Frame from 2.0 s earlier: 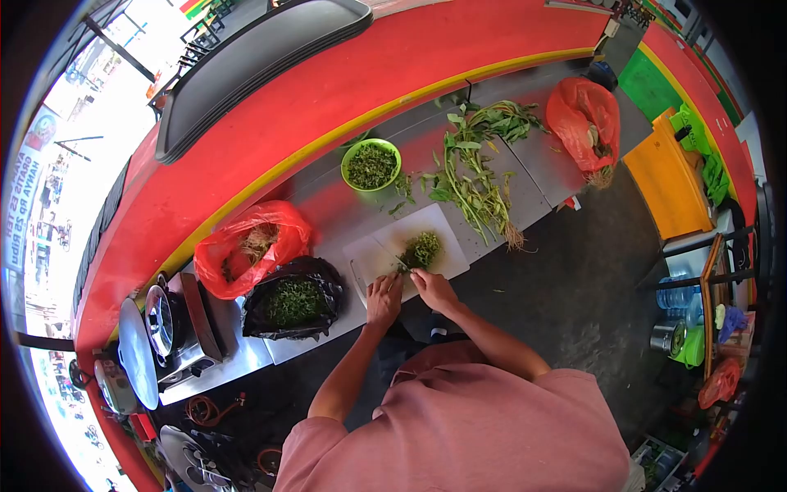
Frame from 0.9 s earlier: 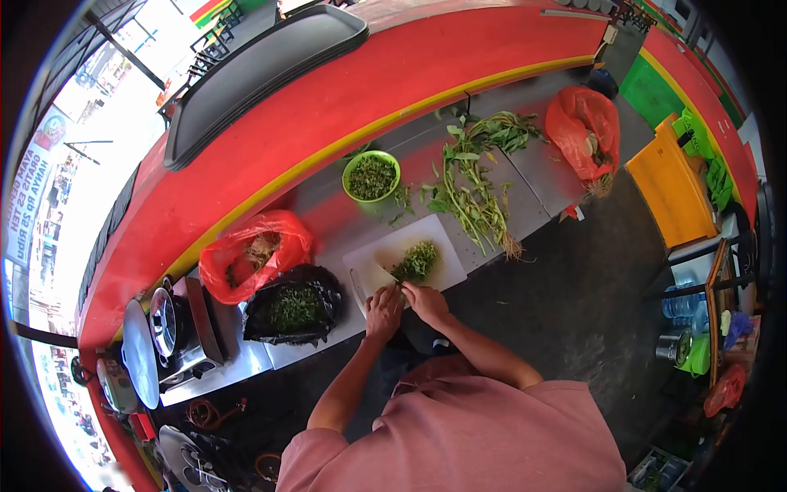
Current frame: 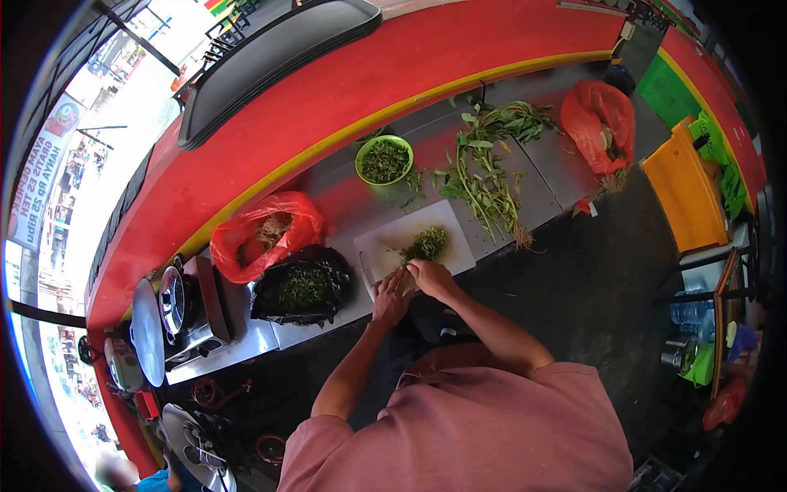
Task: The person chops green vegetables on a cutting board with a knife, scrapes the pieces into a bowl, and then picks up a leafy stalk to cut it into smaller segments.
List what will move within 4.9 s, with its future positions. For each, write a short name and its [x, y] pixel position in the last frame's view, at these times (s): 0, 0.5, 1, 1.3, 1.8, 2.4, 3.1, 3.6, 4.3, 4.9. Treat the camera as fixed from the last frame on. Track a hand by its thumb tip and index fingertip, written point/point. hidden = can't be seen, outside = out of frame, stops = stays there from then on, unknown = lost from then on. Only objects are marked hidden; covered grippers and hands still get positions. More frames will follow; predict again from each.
right hand: [408, 263]/[412, 263] [405, 266]/[409, 264] [416, 272]/[418, 271] [409, 269]/[409, 263] [413, 274]/[415, 269] [415, 276]/[417, 272] [405, 269]/[407, 265] [407, 275]/[409, 269] [407, 272]/[409, 268] [412, 280]/[416, 278]

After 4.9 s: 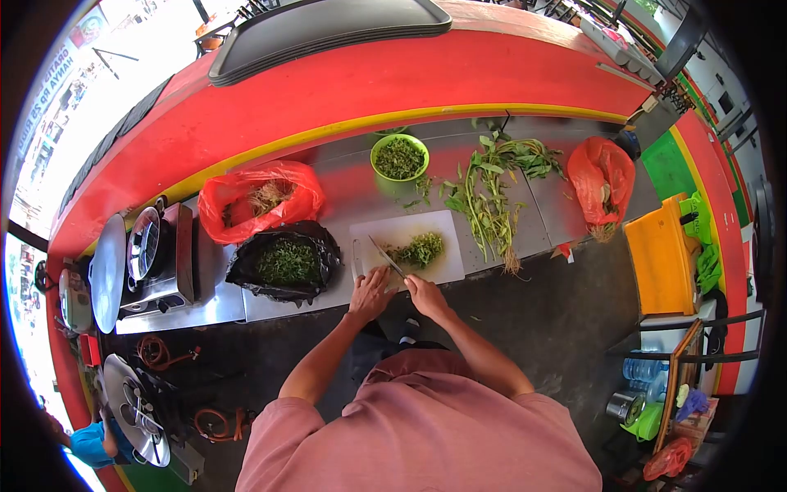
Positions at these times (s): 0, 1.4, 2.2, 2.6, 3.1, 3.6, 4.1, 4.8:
kitchen knife: [391, 261] [388, 259] [400, 260] [399, 276] [383, 260] [390, 267] [378, 255] [413, 254]
right hand: [405, 278]/[407, 278] [402, 275]/[403, 270] [413, 278]/[412, 274] [413, 294]/[414, 287] [398, 275]/[398, 269] [403, 282]/[405, 277] [393, 272]/[394, 264] [418, 271]/[420, 262]

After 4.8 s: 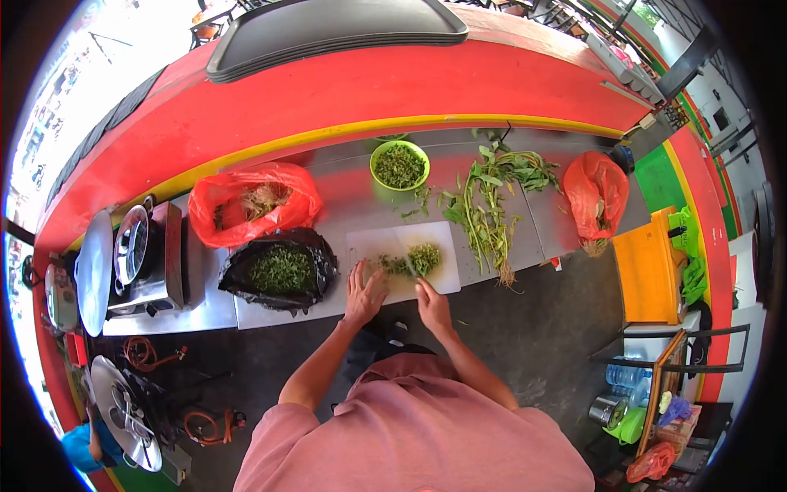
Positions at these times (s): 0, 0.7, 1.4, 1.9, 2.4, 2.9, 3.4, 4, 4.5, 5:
kitchen knife: [412, 267] [455, 260] [456, 261] [453, 263] [452, 267] [452, 271] [455, 277] [440, 272] [436, 274] [447, 241]
white cutting board: [402, 262] [402, 262] [402, 262] [402, 262] [402, 262] [402, 262] [402, 262] [404, 266] [400, 272] [388, 253]
pile of chopped greens: [419, 260] [425, 260] [426, 255] [432, 260] [430, 256] [426, 262] [426, 262] [426, 262] [425, 266] [414, 241]
left hand: [385, 291]/[380, 266] [431, 276]/[422, 232] [429, 239]/[430, 223] [449, 259]/[442, 227] [436, 258]/[431, 230] [428, 285]/[408, 241] [401, 267]/[388, 232] [353, 262]/[344, 254] [368, 259]/[359, 269] [346, 246]/[339, 261]
right hand: [417, 285]/[419, 275] [454, 276]/[458, 271] [456, 277]/[458, 274] [451, 282]/[453, 280] [450, 286]/[453, 283] [449, 288]/[452, 287] [452, 295]/[454, 292] [440, 294]/[444, 284] [440, 294]/[440, 285] [454, 271]/[452, 275]

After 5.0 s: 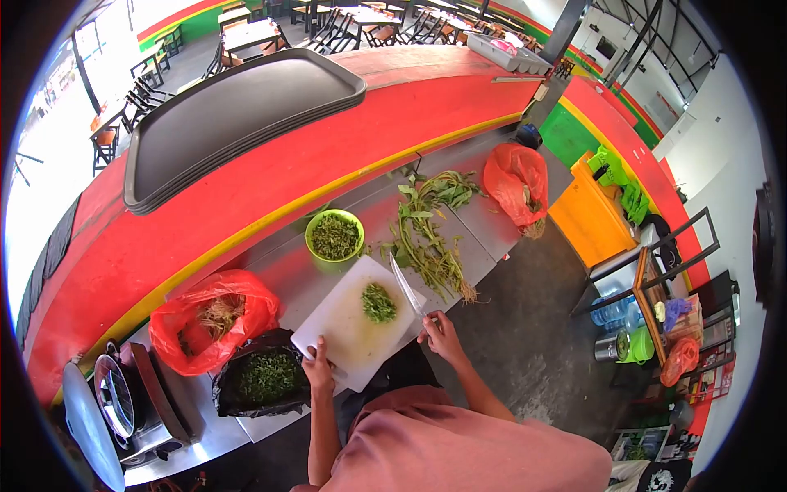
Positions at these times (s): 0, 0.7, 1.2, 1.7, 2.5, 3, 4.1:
kitchen knife: [408, 292] [347, 287] [341, 269] [334, 281] [332, 253] [323, 250] [325, 253]
white cutting board: [358, 322] [310, 298] [311, 292] [310, 287] [301, 276] stops
pile of chopped greens: [378, 303] [324, 271] [326, 265] [326, 258] [319, 249] [317, 244] [337, 235]
left hand: [321, 334]/[320, 350] [282, 313]/[284, 330] [280, 304]/[283, 317] [284, 301]/[286, 313] [277, 290]/[283, 301] [276, 283]/[283, 295] [285, 290]/[295, 302]
right hand: [426, 316]/[426, 319] [374, 299]/[368, 289] [366, 280]/[363, 272] [362, 285]/[357, 280] [356, 260]/[351, 254] [348, 260]/[344, 255] [345, 266]/[342, 260]

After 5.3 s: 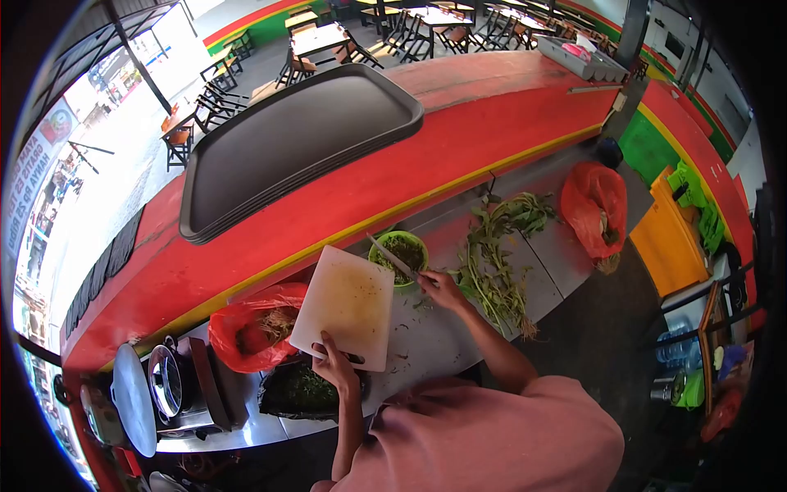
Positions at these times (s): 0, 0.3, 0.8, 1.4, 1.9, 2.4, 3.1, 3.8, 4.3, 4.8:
kitchen knife: [398, 262] [414, 278] [410, 259] [420, 251] [408, 283] [423, 284] [504, 320] [553, 242] [511, 293] [436, 333]
white cutting board: [346, 307] [342, 318] [356, 338] [404, 351] [421, 353] stops
long leafy stalk: hidden hidden hidden hidden hidden hidden hidden [538, 227] [478, 285] [387, 322]
left hand: [323, 330]/[333, 338] [316, 339]/[327, 349] [321, 355]/[323, 373] [367, 349]/[363, 361] [383, 352]/[367, 343] [402, 371]/[385, 349] [447, 387]/[441, 351] [463, 349]/[450, 337] [476, 314]/[480, 303] [415, 341]/[413, 334]
right hand: [419, 276]/[418, 270] [432, 285]/[430, 281] [432, 264]/[429, 261] [437, 260]/[437, 256] [418, 282]/[422, 282] [425, 289]/[431, 290] [501, 323]/[509, 326] [549, 270]/[548, 272] [515, 328]/[511, 330] [438, 364]/[437, 361]

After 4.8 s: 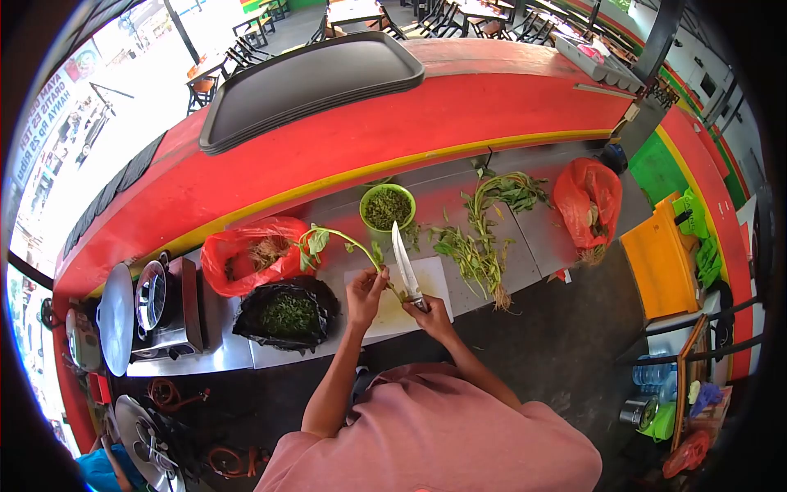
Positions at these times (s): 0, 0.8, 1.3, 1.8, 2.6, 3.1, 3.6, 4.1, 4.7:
kitchen knife: [407, 271] [433, 257] [438, 258] [439, 257] [329, 234] [449, 293] [442, 303] [435, 302] [414, 322]
long leafy stalk: [363, 250] [380, 246] [381, 251] [360, 249] [357, 277] [392, 252] [410, 259] [387, 261] [373, 284]
left hand: [385, 270]/[384, 265] [414, 273]/[411, 266] [409, 277]/[406, 270] [386, 280]/[386, 274] [367, 305]/[369, 303] [395, 296]/[394, 290] [399, 311]/[397, 308] [404, 309]/[403, 306] [399, 322]/[395, 322]
right hand: [404, 301]/[405, 300] [428, 288]/[429, 295] [424, 289]/[424, 294] [424, 286]/[427, 293] [334, 256]/[343, 261] [449, 316]/[450, 322] [452, 319]/[447, 320] [449, 321]/[447, 328] [432, 334]/[430, 340]

